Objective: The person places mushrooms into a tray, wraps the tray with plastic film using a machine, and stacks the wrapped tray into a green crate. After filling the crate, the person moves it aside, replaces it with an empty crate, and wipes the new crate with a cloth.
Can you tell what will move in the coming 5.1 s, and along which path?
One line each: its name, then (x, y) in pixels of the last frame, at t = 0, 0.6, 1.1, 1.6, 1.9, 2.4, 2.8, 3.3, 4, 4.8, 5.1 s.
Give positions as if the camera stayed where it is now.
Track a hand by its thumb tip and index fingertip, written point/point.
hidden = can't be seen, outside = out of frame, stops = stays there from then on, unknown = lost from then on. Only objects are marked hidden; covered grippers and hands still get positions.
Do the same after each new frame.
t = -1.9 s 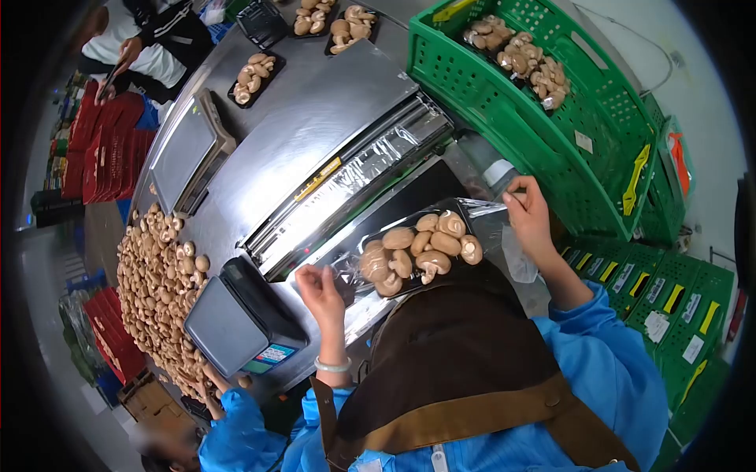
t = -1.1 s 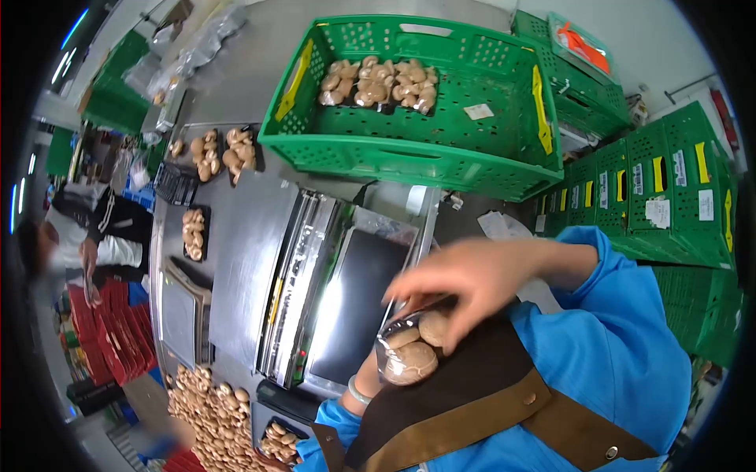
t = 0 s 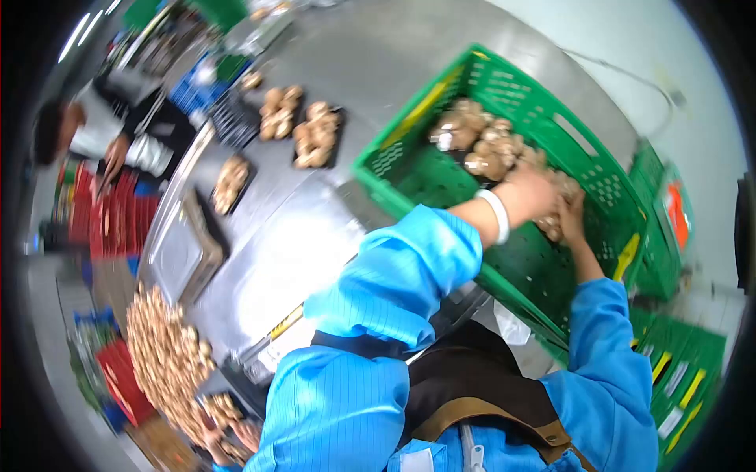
black tray of mushrooms: (317, 135) (317, 135) (309, 135) (241, 210) (234, 212) (258, 204) stops
black tray of mushrooms: (221, 413) (221, 413) (221, 413) (221, 413) (221, 413) (221, 413) (221, 413) (221, 413) (221, 413) (311, 293) (304, 316)
clear plastic wrapping film: (321, 319) (321, 319) (321, 319) (321, 319) (321, 319) (319, 321) (318, 322) (316, 324) (219, 259) (290, 304) (280, 343)
left hand: (547, 206)/(555, 191) (262, 166)/(268, 172) (285, 141)/(299, 153) (201, 216)/(226, 224) (194, 221)/(218, 228) (226, 205)/(242, 217) (191, 255)/(199, 252) (269, 353)/(269, 360) (169, 320)/(180, 312) (239, 320)/(254, 327) (220, 370)/(240, 379)
right hand: (560, 194)/(570, 182) (306, 99)/(312, 90) (299, 106)/(318, 105) (240, 163)/(265, 162) (234, 167)/(252, 172) (255, 176)/(270, 183) (252, 191)/(254, 171) (341, 293)/(355, 277) (240, 226)/(245, 229) (288, 279)/(294, 268) (268, 328)/(295, 325)

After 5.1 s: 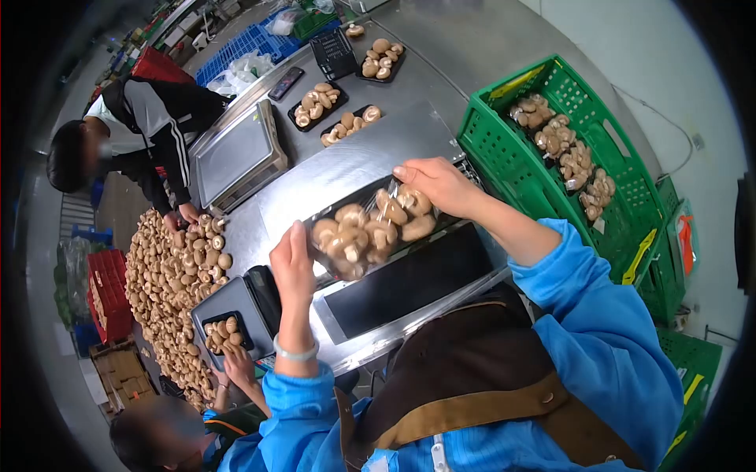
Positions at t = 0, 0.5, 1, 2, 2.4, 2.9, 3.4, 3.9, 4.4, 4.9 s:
black tray of mushrooms: (372, 227) (414, 284) (452, 296) (632, 223) (606, 223) (606, 232) (614, 221) stops
black tray of mushrooms: (224, 334) (224, 334) (224, 334) (224, 334) (224, 334) (224, 334) (224, 334) (359, 182) stops
clear plastic wrapping film: (369, 221) (389, 228) (389, 228) (389, 228) (389, 228) (389, 228) (389, 228) (389, 228) (387, 233) (346, 154)
left hand: (298, 226)/(311, 247) (361, 288)/(358, 294) (397, 278)/(399, 267) (609, 201)/(615, 196) (592, 208)/(606, 197) (615, 204)/(614, 197) (361, 138)/(351, 123) (310, 174)/(310, 164) (323, 251)/(321, 260) (298, 161)/(302, 165)
right hand: (398, 173)/(412, 188) (445, 247)/(452, 247) (512, 278)/(515, 274) (660, 222)/(660, 214) (629, 214)/(632, 224) (610, 208)/(618, 199) (421, 162)/(420, 135) (380, 170)/(386, 137) (436, 193)/(446, 197) (381, 118)/(384, 118)

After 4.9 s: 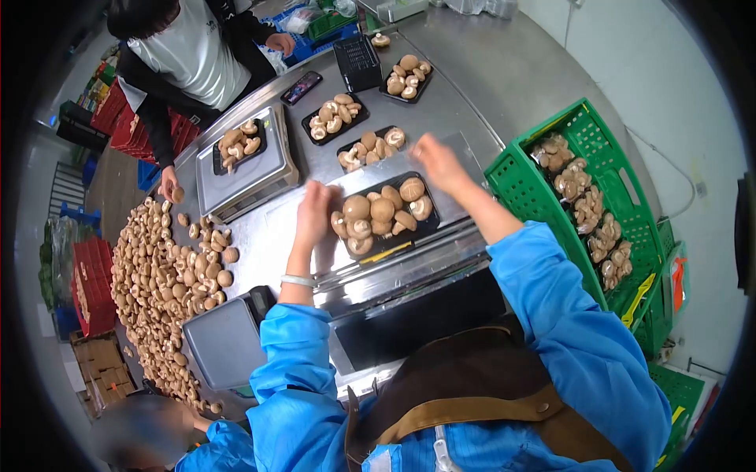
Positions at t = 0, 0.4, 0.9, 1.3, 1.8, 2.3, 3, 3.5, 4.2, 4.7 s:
black tray of mushrooms: (371, 150) (371, 150) (371, 150) (371, 150) (371, 150) (371, 150) (371, 150) (371, 150) (373, 118) (376, 216)
black tray of mushrooms: (383, 215) (395, 245) (427, 329) (428, 327) (456, 336) (498, 412) (557, 169) (539, 170) stops
clear plastic wrapping film: (372, 183) (390, 237) (422, 307) (408, 266) stops
left hand: (321, 187)/(325, 191) (348, 224)/(350, 239) (367, 312)/(373, 318) (377, 330)/(372, 328) (404, 316)/(412, 298) (513, 387)/(521, 381) (449, 237)/(450, 233) (325, 145)/(323, 153) (334, 111)/(343, 126) (324, 230)/(335, 233)
right hand: (417, 151)/(420, 151) (411, 208)/(421, 205) (451, 286)/(464, 291) (468, 291)/(473, 286) (507, 315)/(510, 311) (510, 375)/(491, 371) (579, 175)/(573, 170) (568, 144)/(573, 135) (390, 96)/(403, 99) (418, 189)/(424, 175)

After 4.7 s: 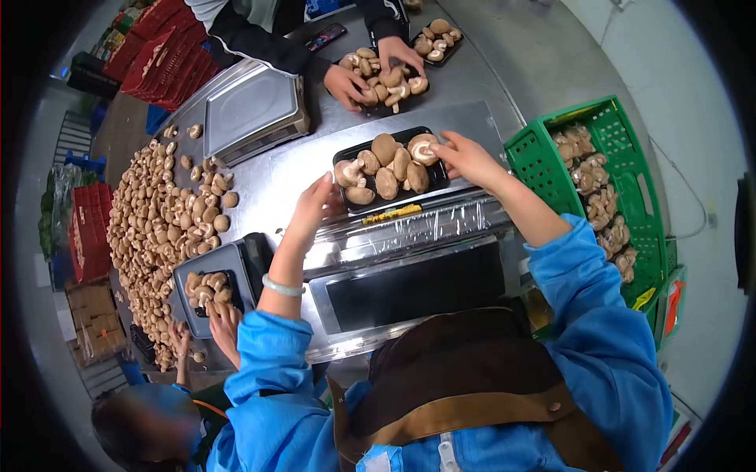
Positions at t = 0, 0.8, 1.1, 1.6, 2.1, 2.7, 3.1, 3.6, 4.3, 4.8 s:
black tray of mushrooms: (387, 169) (393, 165) (390, 176) (418, 254) (424, 292) (470, 306) (500, 381) (634, 220) (567, 193) (580, 193)
clear plastic wrapping film: (408, 232) (375, 103) (387, 170) (407, 238) (418, 215) (418, 215) hidden hidden hidden (407, 234)
left hand: (329, 177)/(341, 183) (292, 124)/(301, 131) (350, 150)/(353, 152) (348, 236)/(352, 261) (373, 290)/(367, 290) (451, 275)/(465, 261) (508, 345)/(523, 330) (604, 183)/(616, 173) (585, 154)/(602, 142) (331, 245)/(321, 251)
right hand: (435, 148)/(443, 136) (463, 83)/(458, 92) (415, 141)/(421, 143) (461, 206)/(466, 221) (477, 261)/(479, 261) (503, 301)/(509, 294) (531, 357)/(522, 355) (655, 227)/(645, 216) (583, 216)/(589, 222) (487, 212)/(499, 212)

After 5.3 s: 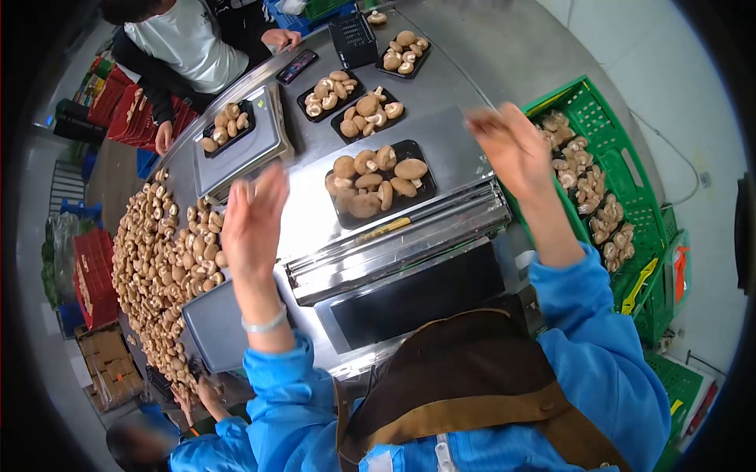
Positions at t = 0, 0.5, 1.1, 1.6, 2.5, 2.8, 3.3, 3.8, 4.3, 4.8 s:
black tray of mushrooms: (378, 183) (392, 218) (427, 313) (434, 314) (560, 370) (648, 254) (570, 221) hidden hidden hidden
black tray of mushrooms: hidden hidden hidden (228, 352) hidden hidden hidden hidden (317, 224) (383, 183)
clear plastic wrapping film: (378, 159) (386, 212) (418, 287) (406, 239) stops
left hand: (248, 187)/(260, 196) (339, 197)/(347, 204) (366, 297)/(374, 315) (361, 312)/(353, 314) (550, 380)/(564, 359) (598, 231)/(614, 213) (551, 191)/(573, 181) (579, 254)/(600, 208) (276, 194)/(270, 174) (360, 181)/(355, 161)
right hand: (506, 109)/(500, 125) (405, 179)/(413, 180) (455, 267)/(464, 270) (502, 284)/(506, 277) (580, 364)/(580, 334) (660, 255)/(654, 240) (579, 224)/(571, 229) (578, 218)/(575, 202) (356, 202)/(358, 165) (389, 188)/(385, 155)

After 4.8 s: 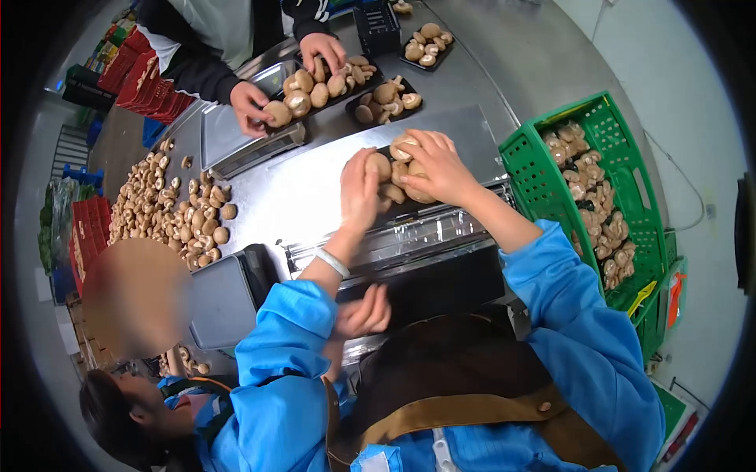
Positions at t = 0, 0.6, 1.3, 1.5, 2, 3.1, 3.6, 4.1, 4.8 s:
black tray of mushrooms: (397, 173) (408, 181) (408, 181) (408, 181) (418, 226) (434, 317) (458, 335) (493, 335) (669, 305)
clear plastic wrapping film: (408, 240) (414, 237) (391, 166) (399, 192) (403, 210) (406, 229) (406, 229) (406, 229) hidden
left hand: (373, 168)/(369, 148) (345, 251)/(338, 258) (357, 146)/(353, 152) (367, 163)/(364, 165) (372, 192)/(371, 193) (398, 290)/(387, 300) (367, 313)/(359, 315) (470, 305)/(482, 288) (610, 275)/(619, 266)
right hand: (402, 179)/(401, 145) (478, 215)/(487, 215) (419, 131)/(423, 131) (426, 155)/(427, 153) (434, 178)/(436, 179) (475, 266)/(476, 276) (509, 300)/(513, 295) (497, 315)/(487, 311) (643, 302)/(646, 277)

